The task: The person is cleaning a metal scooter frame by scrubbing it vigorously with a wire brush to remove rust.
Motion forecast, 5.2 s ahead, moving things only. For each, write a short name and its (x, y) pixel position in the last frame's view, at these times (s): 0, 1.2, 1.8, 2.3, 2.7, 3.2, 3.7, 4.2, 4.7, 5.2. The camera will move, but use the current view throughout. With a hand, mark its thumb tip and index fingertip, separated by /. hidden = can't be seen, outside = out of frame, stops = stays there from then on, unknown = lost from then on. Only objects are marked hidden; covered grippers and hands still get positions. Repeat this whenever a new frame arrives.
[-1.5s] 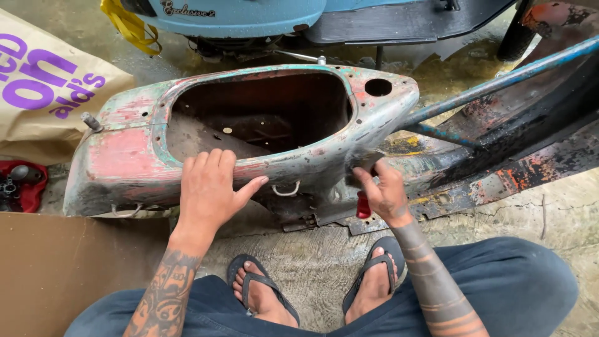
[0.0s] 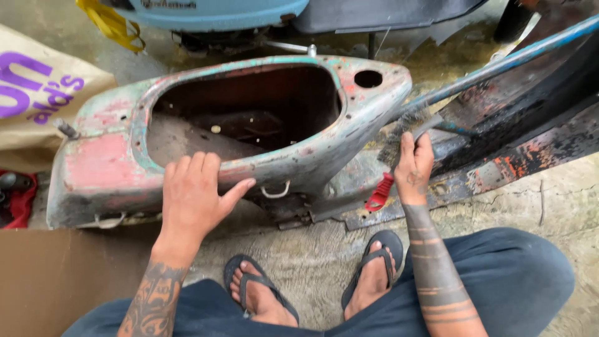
wire brush with red handle: (401, 161) (365, 189) (369, 181) (368, 181) (371, 178) (368, 181) (377, 172) (381, 170) (372, 178) (363, 179)
right hand: (408, 135)/(403, 143) (360, 167)/(356, 160) (360, 160)/(357, 160) (360, 160)/(361, 161) (358, 161)/(362, 155) (355, 159)/(354, 169) (379, 148)/(373, 157) (378, 147)/(378, 157) (364, 154)/(364, 164) (358, 159)/(355, 165)

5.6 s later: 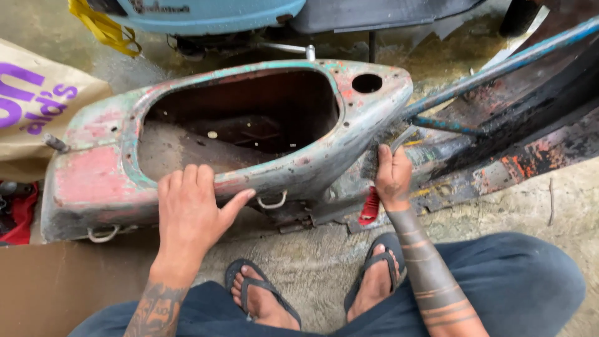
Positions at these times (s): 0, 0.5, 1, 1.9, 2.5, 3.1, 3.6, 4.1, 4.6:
wire brush with red handle: (382, 171) (367, 180) (410, 170) (430, 172) (421, 175) (398, 175) (343, 192) (363, 177) (376, 156)
left hand: (255, 197)/(209, 186) (254, 197)/(209, 185) (288, 210)/(276, 172) (335, 180)/(349, 149) (349, 172)/(349, 152) (283, 169)/(256, 165) (243, 153)/(233, 161) (247, 163)/(237, 168) (268, 170)/(245, 168)
right hand: (384, 147)/(380, 159) (354, 166)/(357, 164) (437, 136)/(425, 154) (460, 138)/(439, 153) (447, 140)/(430, 156) (413, 148)/(401, 161) (333, 168)/(334, 167) (371, 152)/(387, 149) (386, 127)/(411, 109)

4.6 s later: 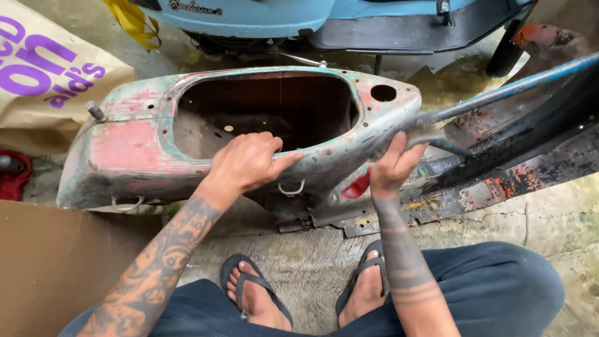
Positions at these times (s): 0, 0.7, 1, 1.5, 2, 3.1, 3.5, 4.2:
wire brush with red handle: (387, 157) (365, 187) (373, 171) (358, 195) (400, 218) (421, 92) (408, 84) (404, 98)
left hand: (297, 157)/(271, 156) (296, 157)/(271, 157) (295, 156)/(271, 156) (296, 156)/(269, 163) (293, 172)/(269, 170) (298, 168)/(278, 173) (299, 166)/(284, 174) (296, 165)/(289, 173)
right hand: (399, 131)/(420, 117) (371, 163)/(386, 144) (385, 146)/(401, 128) (356, 178)/(352, 189) (388, 190)/(387, 187) (402, 104)/(393, 94) (391, 107)/(383, 98) (366, 131)/(377, 116)

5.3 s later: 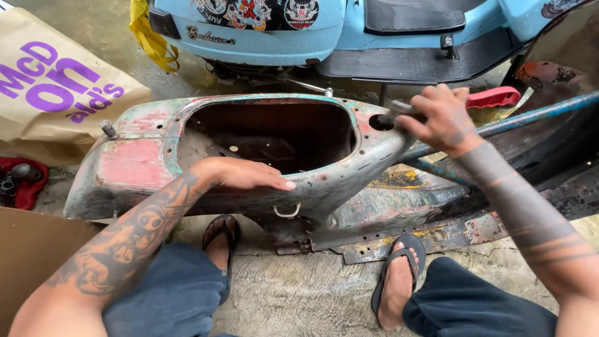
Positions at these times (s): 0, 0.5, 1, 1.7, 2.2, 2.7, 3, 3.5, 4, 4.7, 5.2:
wire brush with red handle: (440, 106) (434, 116) (423, 130) (444, 107) (431, 114) (416, 123) (431, 116) (419, 126) (421, 133) (456, 110) (436, 119)
right hand: (394, 121)/(418, 113) (389, 132)/(410, 126) (373, 151)/(394, 145) (393, 123)/(419, 118) (378, 132)/(401, 126) (371, 141)/(392, 137) (379, 131)/(400, 126) (374, 142)/(395, 139) (375, 151)/(396, 146) (404, 116)/(427, 114) (387, 130)/(407, 127)

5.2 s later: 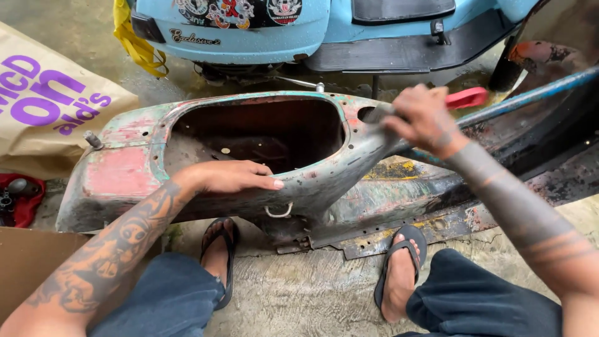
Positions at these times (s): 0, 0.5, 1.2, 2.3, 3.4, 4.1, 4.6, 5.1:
wire brush with red handle: (429, 108) (404, 119) (430, 95) (405, 107) (390, 88) (377, 92) (391, 71) (394, 72)
right hand: (379, 121)/(399, 117) (357, 141)/(378, 133) (375, 111)/(398, 108) (360, 131)/(380, 123) (337, 118)/(357, 106) (334, 122)/(355, 112) (341, 95)/(360, 91) (347, 90)/(366, 88)

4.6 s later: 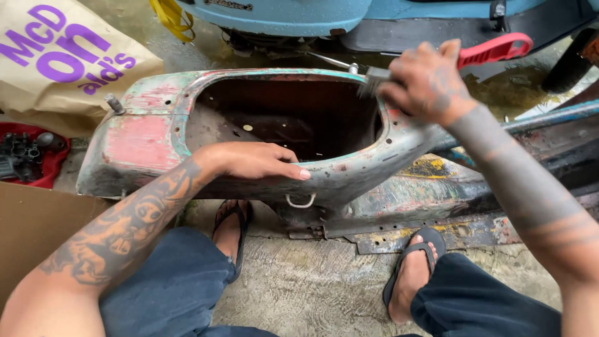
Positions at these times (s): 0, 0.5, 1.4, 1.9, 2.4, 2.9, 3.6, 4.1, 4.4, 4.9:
wire brush with red handle: (442, 64) (445, 64) (439, 78) (425, 106) (452, 112) (494, 99) (441, 115) (485, 97) (490, 97) (488, 89)
right hand: (380, 85)/(402, 83) (388, 80)/(409, 80) (384, 95)/(408, 88) (372, 140)/(396, 127) (389, 134)/(417, 129) (426, 113)/(456, 108) (385, 136)/(411, 128) (411, 111)/(439, 108) (415, 113)/(441, 110) (416, 102)/(443, 97)

